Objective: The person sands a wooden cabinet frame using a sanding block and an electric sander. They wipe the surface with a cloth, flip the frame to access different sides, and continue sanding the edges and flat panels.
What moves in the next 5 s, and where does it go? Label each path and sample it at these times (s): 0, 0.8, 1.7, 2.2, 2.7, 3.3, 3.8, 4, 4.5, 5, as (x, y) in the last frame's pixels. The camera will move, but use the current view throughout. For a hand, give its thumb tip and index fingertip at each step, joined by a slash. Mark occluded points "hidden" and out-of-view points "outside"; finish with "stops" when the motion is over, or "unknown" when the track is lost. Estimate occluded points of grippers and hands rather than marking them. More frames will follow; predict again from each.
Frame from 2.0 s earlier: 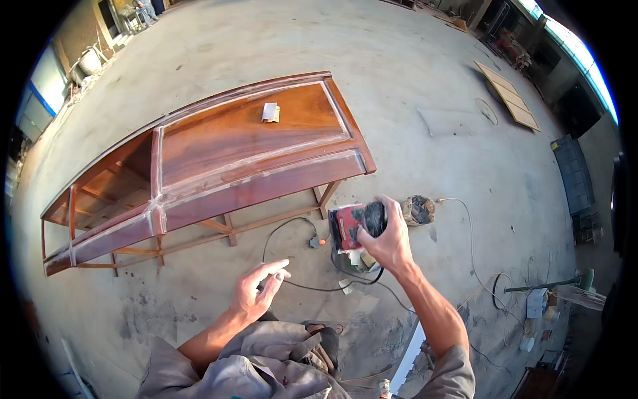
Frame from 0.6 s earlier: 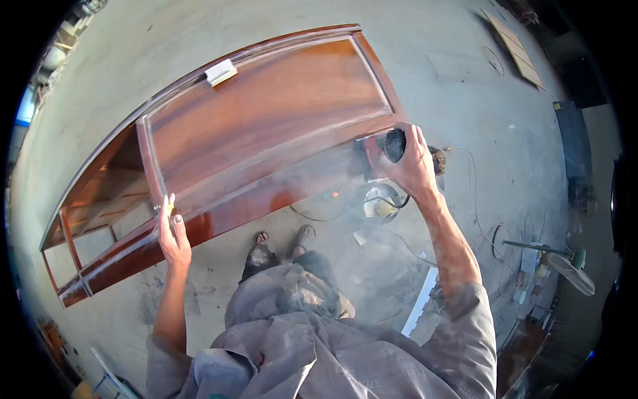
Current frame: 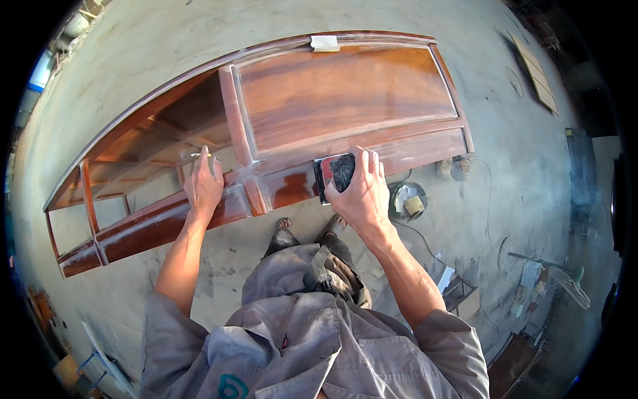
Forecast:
red and black electric sander: (336, 177) (365, 173) (431, 157) (430, 137) (267, 173) (463, 131) (453, 73) (445, 58) (466, 106) (468, 124)
cigarette: (199, 155) (202, 156) (195, 162) (195, 163) (200, 158) (191, 169) (188, 175) (186, 177) (181, 176) (188, 174)
left hand: (214, 163)/(203, 148) (217, 164)/(209, 150) (204, 167)/(201, 153) (205, 172)/(200, 157) (213, 166)/(205, 151) (199, 177)/(195, 163) (195, 186)/(190, 175) (194, 186)/(189, 176) (187, 184)/(183, 173) (195, 182)/(189, 172)
right hand: (333, 184)/(353, 149) (363, 174)/(386, 148) (435, 161)/(452, 142) (432, 135)/(448, 117) (277, 180)/(283, 142) (467, 134)/(478, 116) (456, 70)/(462, 57) (449, 54)/(454, 42) (471, 108)/(476, 91) (474, 125)/(480, 108)

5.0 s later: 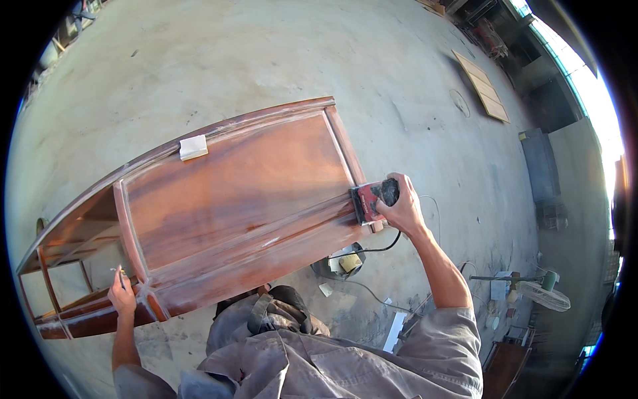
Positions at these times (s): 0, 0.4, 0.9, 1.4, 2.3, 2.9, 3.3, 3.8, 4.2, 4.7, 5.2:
red and black electric sander: (374, 199) (317, 137) (308, 129) (248, 148) (319, 152) (221, 199) (328, 180) (194, 218) (306, 184) (299, 134) (148, 179)
folded white sandpaper: (192, 147) (192, 147) (192, 147) (192, 147) (131, 199) (115, 265) stops
cigarette: (117, 269) (117, 271) (118, 270) (112, 231) (115, 207) (105, 266) (104, 265) (107, 265) (106, 266) (108, 267) (113, 264)
left hand: (122, 277)/(118, 267) (125, 278)/(119, 266) (126, 279)/(120, 266) (136, 241)/(117, 220) (128, 218)/(121, 201) (114, 274)/(105, 259) (114, 274)/(104, 258) (116, 273)/(107, 258) (116, 275)/(106, 260) (118, 276)/(108, 263) (123, 270)/(113, 257)
right hand: (380, 200)/(390, 176) (316, 129)/(332, 109) (301, 120)/(321, 101) (242, 137)/(261, 113) (322, 147)/(337, 127) (221, 204)/(234, 174) (324, 172)/(346, 153) (196, 228)/(203, 196) (307, 182)/(325, 155) (292, 124)/(316, 105) (143, 174)/(154, 146)

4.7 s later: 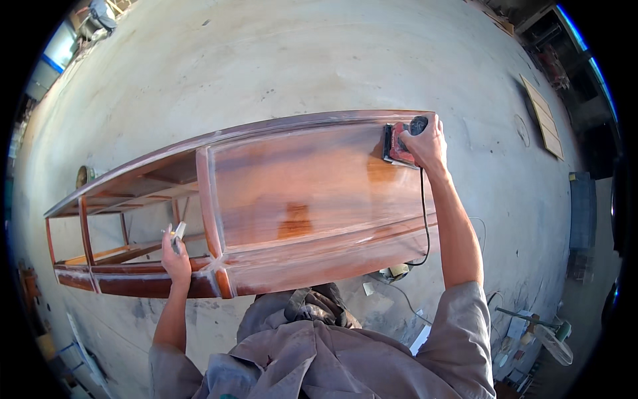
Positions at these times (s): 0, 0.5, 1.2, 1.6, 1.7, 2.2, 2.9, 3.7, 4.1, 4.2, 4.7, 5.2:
red and black electric sander: (404, 141) (245, 152) (367, 143) (278, 161) (239, 172) (324, 182) (312, 201) (267, 221) (244, 124) (245, 118) (272, 121) (437, 116)
folded white sandpaper: (179, 231) (186, 230) (185, 231) (189, 229) (189, 231) (167, 234) (168, 234) (170, 236) (170, 234) (170, 234) (167, 235) (162, 237)
cigarette: (166, 231) (175, 230) (175, 231) (179, 228) (180, 228) (159, 230) (160, 231) (161, 232) (163, 231) (163, 230) (157, 235) (149, 238)
left hand: (177, 242)/(168, 227) (186, 238)/(178, 223) (185, 239)/(177, 225) (189, 238)/(182, 223) (189, 238)/(182, 223) (166, 240)/(162, 226) (168, 241)/(163, 226) (169, 242)/(165, 227) (172, 240)/(166, 227) (172, 240)/(166, 226) (165, 244)/(159, 230) (157, 248)/(152, 234)
right hand: (400, 130)/(423, 117) (240, 146)/(258, 120) (358, 129)/(389, 117) (271, 154)/(300, 130) (236, 168)/(259, 140) (321, 172)/(347, 152) (310, 197)/(335, 174) (270, 222)/(288, 196) (238, 119)/(265, 92) (234, 110)/(261, 83) (265, 114)/(290, 87) (438, 104)/(454, 96)

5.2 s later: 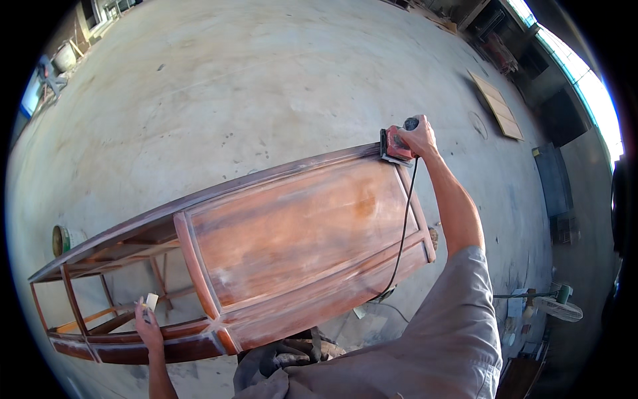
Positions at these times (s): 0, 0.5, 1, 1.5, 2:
red and black electric sander: (398, 143) (295, 167) (122, 215) (116, 225) (152, 210)
folded white sandpaper: (151, 301) (159, 296) (109, 311) (101, 311) (102, 311)
cigarette: (138, 303) (146, 296) (101, 314) stops
left hand: (148, 312)/(140, 299) (157, 305)/(148, 293) (111, 319)/(101, 311) (103, 320)/(94, 312) (105, 319)/(96, 311)
right hand: (398, 131)/(412, 120) (288, 154)/(310, 129) (110, 213)/(119, 179) (105, 222)/(111, 189) (138, 200)/(153, 172)

